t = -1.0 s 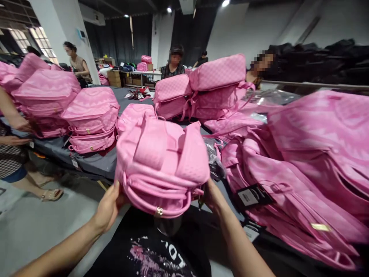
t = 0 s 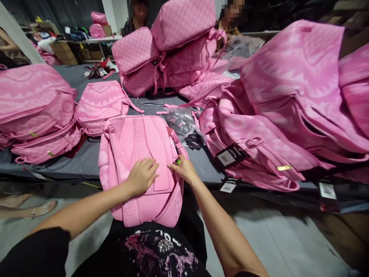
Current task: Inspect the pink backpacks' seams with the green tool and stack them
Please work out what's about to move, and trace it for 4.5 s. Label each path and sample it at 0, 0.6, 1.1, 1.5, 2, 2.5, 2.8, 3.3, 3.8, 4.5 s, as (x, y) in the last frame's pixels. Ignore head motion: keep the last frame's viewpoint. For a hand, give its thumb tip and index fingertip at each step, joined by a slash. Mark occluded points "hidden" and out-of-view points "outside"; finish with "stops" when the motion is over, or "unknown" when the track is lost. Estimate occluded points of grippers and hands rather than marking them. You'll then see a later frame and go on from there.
pink backpack: (141, 169) (131, 169) (126, 149) (123, 151) (122, 147) (123, 145) (124, 144) (125, 145) (125, 146) (124, 150)
green pen-shaped tool: (178, 162) (172, 174) (174, 173) (180, 161) (172, 153) (174, 152) (173, 151) (173, 151) (172, 151) (180, 159)
left hand: (156, 173)/(157, 166) (148, 141)/(139, 133) unknown
right hand: (169, 167)/(175, 159) (165, 171)/(168, 160) (164, 175)/(169, 162) (168, 157)/(169, 153) (162, 151)/(166, 151) (164, 149)/(165, 152) (164, 149)/(165, 152) (163, 149)/(164, 152) (163, 149)/(164, 151) (167, 157)/(167, 156)

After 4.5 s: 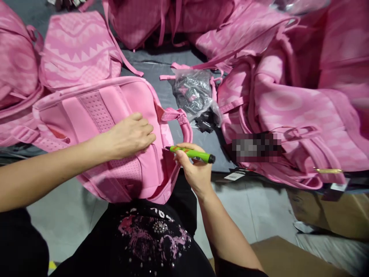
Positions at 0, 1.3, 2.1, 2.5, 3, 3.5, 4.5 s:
pink backpack: (112, 138) (147, 174) (143, 170) (143, 168) (141, 167) (139, 166) (144, 169)
green pen-shaped tool: (191, 154) (145, 172) (153, 152) (159, 153) (154, 154) (151, 156) (144, 158)
left hand: (150, 142)/(144, 142) (139, 135)/(142, 117) (144, 137)/(153, 114) (142, 134)/(153, 113) (140, 133)/(152, 116) (141, 132)/(152, 117) (126, 147)/(140, 112)
right hand: (173, 150)/(173, 148) (136, 167)/(131, 159) (147, 154)/(143, 150) (150, 154)/(145, 150) (146, 154)/(143, 148) (145, 155)/(143, 148) (137, 157)/(133, 149)

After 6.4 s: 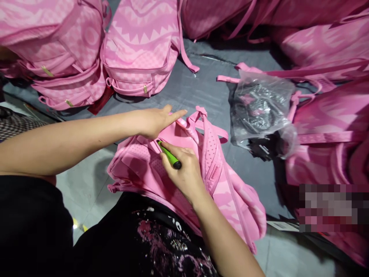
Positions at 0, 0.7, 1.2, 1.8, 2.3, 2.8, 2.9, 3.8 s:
pink backpack: (184, 178) (182, 178) (182, 178) (170, 170) (185, 181) (174, 175) (177, 182) (166, 174)
green pen-shaped tool: (170, 155) (171, 156) (170, 158) (304, 192) (302, 186) (300, 180) (285, 168) (162, 151)
small black card with pink logo: hidden hidden hidden hidden (271, 148) (266, 156) (232, 151) (157, 144)
left hand: (155, 133)/(185, 112) (156, 136)/(185, 112) (155, 134)/(185, 112) (156, 131)/(182, 111) (157, 133)/(185, 113) (157, 132)/(185, 111) (157, 132)/(187, 111) (150, 148)/(148, 118)
right hand: (162, 154)/(158, 143) (163, 155)/(159, 144) (163, 155)/(160, 144) (268, 162)/(254, 150) (268, 156)/(258, 155) (281, 155)/(269, 154) (246, 155)/(239, 151) (165, 150)/(162, 151)

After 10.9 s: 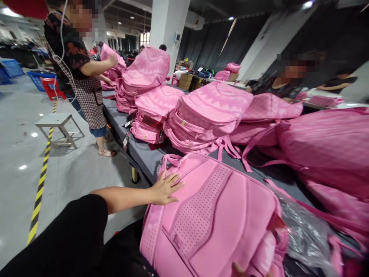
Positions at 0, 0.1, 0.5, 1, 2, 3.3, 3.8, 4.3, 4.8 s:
pink backpack: (210, 219) (209, 231) (198, 226) (201, 220) (209, 187) (212, 197) (209, 200) (209, 211) (209, 258)
green pen-shaped tool: hidden hidden outside outside (287, 264) (274, 276) outside outside outside
left hand: (180, 202)/(185, 183) (185, 205)/(192, 188) (254, 226)/(249, 217) (259, 209)/(244, 193) (238, 230)/(240, 223) (250, 239)/(236, 231) (241, 239)/(237, 230) (234, 223)/(234, 218) (237, 235)/(241, 237)

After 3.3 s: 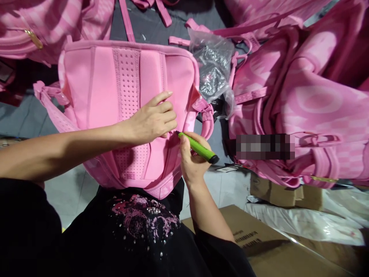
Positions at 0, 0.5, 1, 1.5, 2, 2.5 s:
pink backpack: (130, 117) (132, 121) (126, 150) (143, 201) (156, 170) (155, 165)
green pen-shaped tool: (197, 147) (201, 146) (207, 184) (191, 194) (170, 184) (187, 152)
left hand: (176, 130)/(166, 129) (171, 132)/(167, 126) (154, 138)/(152, 132) (153, 165)/(159, 159) (160, 125)/(189, 87) (165, 123)/(194, 87)
right hand: (182, 138)/(181, 134) (182, 136)/(180, 134) (191, 173)/(196, 160) (178, 178)/(163, 172) (156, 177)/(154, 166) (175, 154)/(173, 140)

